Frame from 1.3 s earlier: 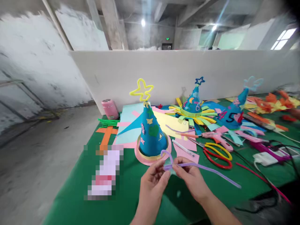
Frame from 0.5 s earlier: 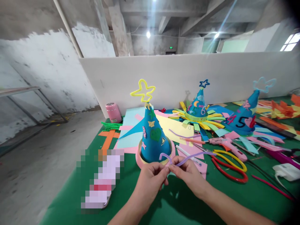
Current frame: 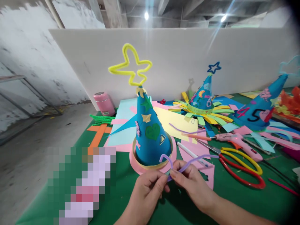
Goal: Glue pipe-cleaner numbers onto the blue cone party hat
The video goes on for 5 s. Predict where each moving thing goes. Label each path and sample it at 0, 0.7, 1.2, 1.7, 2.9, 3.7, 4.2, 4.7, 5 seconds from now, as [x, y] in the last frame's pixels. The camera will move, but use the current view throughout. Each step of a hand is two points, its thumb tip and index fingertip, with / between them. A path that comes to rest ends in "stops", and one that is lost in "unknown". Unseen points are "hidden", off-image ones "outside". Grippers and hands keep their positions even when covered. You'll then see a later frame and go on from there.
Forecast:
purple pipe cleaner: [180, 169] [180, 170] [182, 168] [172, 168] [181, 197] [183, 204] [182, 201] [184, 204] [186, 210]
left hand: [167, 177]/[169, 189] [166, 182]/[170, 184] [167, 174]/[166, 184] [164, 172]/[163, 183] [176, 193]/[174, 206] [180, 200]/[174, 209] [179, 196]/[173, 208] [181, 199]/[174, 210] [185, 206]/[176, 215]
right hand: [171, 171]/[175, 178] [172, 170]/[176, 178] [172, 167]/[177, 177] [169, 184]/[169, 188] [168, 169]/[168, 173] [176, 190]/[170, 188] [173, 182]/[169, 179] [172, 175]/[171, 178] [173, 179]/[172, 182]

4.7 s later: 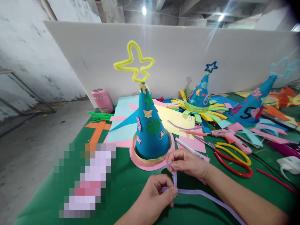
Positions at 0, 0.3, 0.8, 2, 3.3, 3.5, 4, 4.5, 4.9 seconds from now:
purple pipe cleaner: [182, 191] [184, 196] [180, 184] [177, 181] [172, 171] [173, 175] [175, 180] [170, 171] [170, 167]
left hand: [180, 187]/[173, 197] [183, 192]/[176, 201] [176, 182]/[171, 193] [172, 179]/[168, 192] [167, 172]/[164, 182] [168, 173]/[164, 184] [162, 168]/[166, 181] [163, 168]/[159, 177] [165, 168]/[161, 177]
right hand: [172, 166]/[171, 169] [173, 169]/[172, 173] [173, 181]/[172, 178] [169, 157]/[163, 155] [167, 156]/[164, 155] [167, 160]/[165, 163] [167, 167]/[170, 171] [166, 159]/[163, 163] [162, 176]/[160, 169]

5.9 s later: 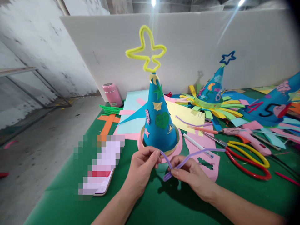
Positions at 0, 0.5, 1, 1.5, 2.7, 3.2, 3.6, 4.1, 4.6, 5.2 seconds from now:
purple pipe cleaner: [180, 165] [184, 168] [189, 160] [187, 158] [178, 165] [177, 172] [177, 166] [173, 175] [176, 174] [178, 160]
left hand: [161, 151]/[162, 159] [165, 156]/[165, 164] [174, 163]/[175, 170] [174, 159]/[173, 167] [167, 158]/[168, 168] [168, 159]/[168, 167] [164, 156]/[170, 172] [169, 159]/[171, 165] [170, 160]/[174, 166] [164, 155]/[171, 165]
right hand: [171, 170]/[173, 173] [170, 167]/[176, 175] [177, 156]/[177, 161] [176, 156]/[176, 158] [185, 171]/[184, 164] [187, 182]/[180, 180] [190, 182]/[182, 177] [188, 195]/[180, 192] [187, 192]/[181, 185] [177, 163]/[171, 164]

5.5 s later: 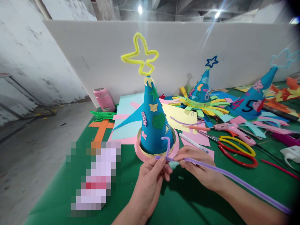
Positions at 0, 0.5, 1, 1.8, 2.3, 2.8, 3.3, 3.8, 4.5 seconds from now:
purple pipe cleaner: [179, 160] [180, 161] [177, 163] [165, 163] [164, 160] [166, 158] [167, 160] [163, 157] [161, 157]
left hand: [166, 158]/[170, 167] [167, 157]/[171, 169] [167, 158]/[172, 168] [168, 160]/[171, 169] [169, 162]/[173, 170] [173, 163]/[173, 169] [171, 161]/[173, 170] [165, 157]/[167, 162] [168, 160]/[169, 165]
right hand: [181, 163]/[173, 163] [180, 163]/[176, 166] [178, 167]/[174, 170] [175, 167]/[175, 168] [174, 166]/[181, 170] [177, 166]/[182, 167] [177, 168]/[183, 169] [177, 153]/[175, 160] [173, 163]/[171, 170]

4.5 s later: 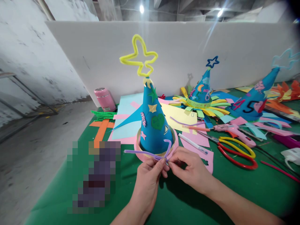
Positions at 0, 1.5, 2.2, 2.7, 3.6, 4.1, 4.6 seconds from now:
purple pipe cleaner: [159, 157] [160, 158] [158, 155] [160, 159] [159, 164] stops
left hand: [166, 160]/[167, 166] [166, 160]/[164, 165] [162, 155]/[161, 161] [166, 159]/[166, 162] [169, 162]/[169, 167] stops
right hand: [171, 163]/[170, 170] [169, 161]/[169, 171] [173, 151]/[171, 166] [170, 159]/[172, 167] [170, 158]/[174, 166] stops

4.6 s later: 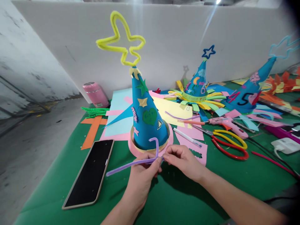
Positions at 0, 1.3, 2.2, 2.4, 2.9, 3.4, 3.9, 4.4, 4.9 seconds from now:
purple pipe cleaner: [151, 160] [163, 162] [171, 169] [170, 169] [164, 161] [160, 155] [164, 161] [159, 154] [165, 157]
left hand: [162, 158]/[162, 164] [168, 166]/[168, 171] [174, 172]/[174, 179] [174, 170]/[172, 178] [165, 164]/[165, 168] [160, 156]/[161, 160] [168, 162]/[165, 165] [161, 156]/[158, 161] [166, 162]/[162, 170]
right hand: [163, 155]/[167, 162] [169, 146]/[167, 152] [164, 149]/[165, 144] [168, 151]/[166, 135] [170, 163]/[160, 159] [169, 162]/[160, 161] [174, 159]/[166, 164] [172, 154]/[172, 159] [168, 156]/[171, 164]

